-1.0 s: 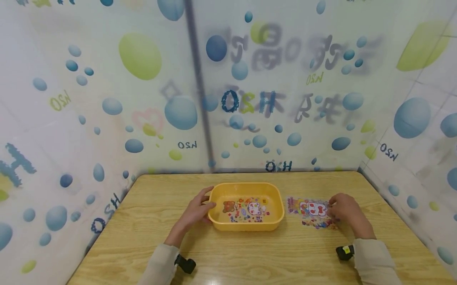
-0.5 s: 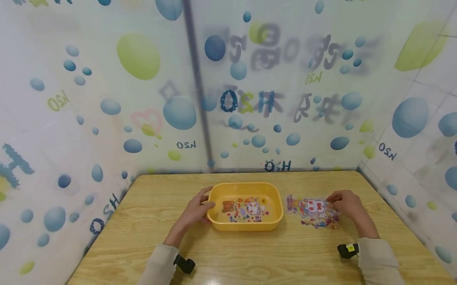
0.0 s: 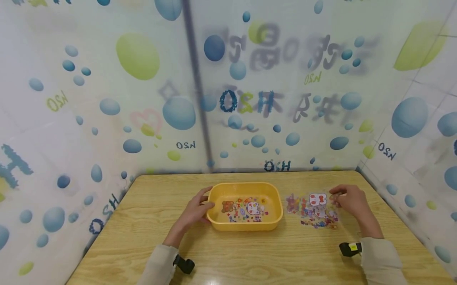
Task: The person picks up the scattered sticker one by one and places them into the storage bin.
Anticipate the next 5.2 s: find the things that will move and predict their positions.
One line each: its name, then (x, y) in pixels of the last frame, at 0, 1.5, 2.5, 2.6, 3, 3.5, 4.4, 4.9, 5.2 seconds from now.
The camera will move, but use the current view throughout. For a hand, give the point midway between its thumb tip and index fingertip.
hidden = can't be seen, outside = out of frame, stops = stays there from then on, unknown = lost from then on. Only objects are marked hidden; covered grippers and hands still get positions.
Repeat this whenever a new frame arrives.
clear sticker sheet with white cat and purple figures: (310, 202) (306, 180) (252, 191) (248, 194) (241, 200) (239, 205) (243, 206) stops
right hand: (329, 196) (327, 177) (266, 183) (260, 185) (249, 189) (247, 193) (255, 194) (258, 197) (257, 201)

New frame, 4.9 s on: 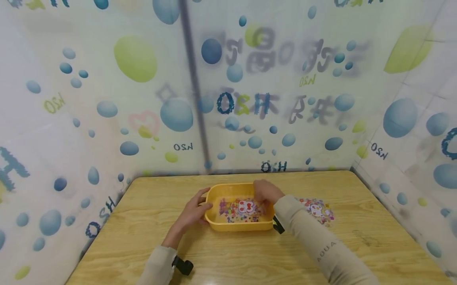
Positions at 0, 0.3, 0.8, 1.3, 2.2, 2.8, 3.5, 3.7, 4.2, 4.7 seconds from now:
right hand: (255, 198) (255, 201) (253, 203) (256, 194) (292, 192) (311, 200) (318, 209) stops

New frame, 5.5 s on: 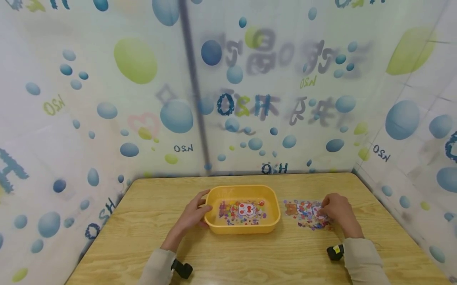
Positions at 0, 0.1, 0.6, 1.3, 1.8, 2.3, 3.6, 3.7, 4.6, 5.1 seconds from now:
clear sticker sheet with brown bear and white bunny: (308, 210) (308, 210) (309, 206) (313, 194) (309, 186) (292, 186) (236, 204) (238, 205) (240, 209) (239, 210)
right hand: (318, 211) (319, 210) (326, 201) (332, 191) (329, 184) (310, 181) (249, 194) (247, 195) (252, 198) (253, 205)

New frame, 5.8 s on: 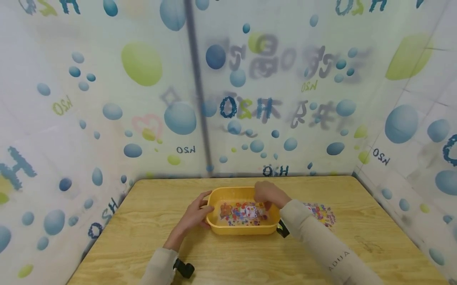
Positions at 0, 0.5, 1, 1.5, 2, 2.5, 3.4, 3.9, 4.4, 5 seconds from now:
right hand: (254, 199) (264, 192) (286, 192) (303, 202) (317, 207) (319, 211) (320, 212) (319, 213) (320, 212) (320, 206)

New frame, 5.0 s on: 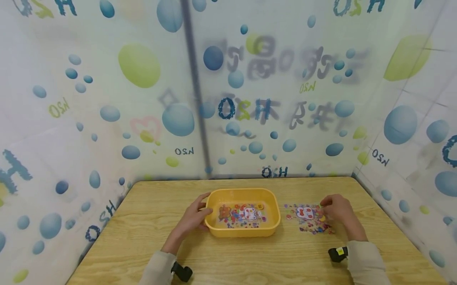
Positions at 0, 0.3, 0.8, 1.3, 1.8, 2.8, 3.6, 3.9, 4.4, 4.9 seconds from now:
clear sticker sheet with red-bowed white cat: (305, 212) (305, 211) (306, 204) (306, 196) (301, 191) (254, 199) (240, 205) (240, 207) stops
right hand: (319, 208) (320, 205) (322, 199) (324, 193) (318, 188) (268, 191) (248, 194) (248, 194) (251, 196) (254, 199)

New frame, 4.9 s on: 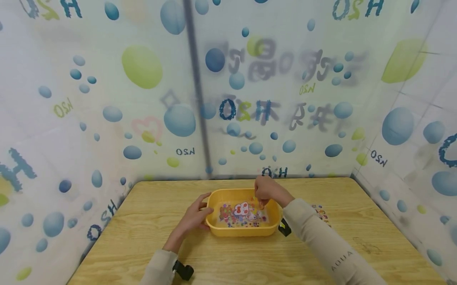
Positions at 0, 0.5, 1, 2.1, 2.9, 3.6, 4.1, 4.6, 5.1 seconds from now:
right hand: (254, 199) (255, 201) (254, 204) (257, 198) (287, 203) (314, 209) (319, 212) stops

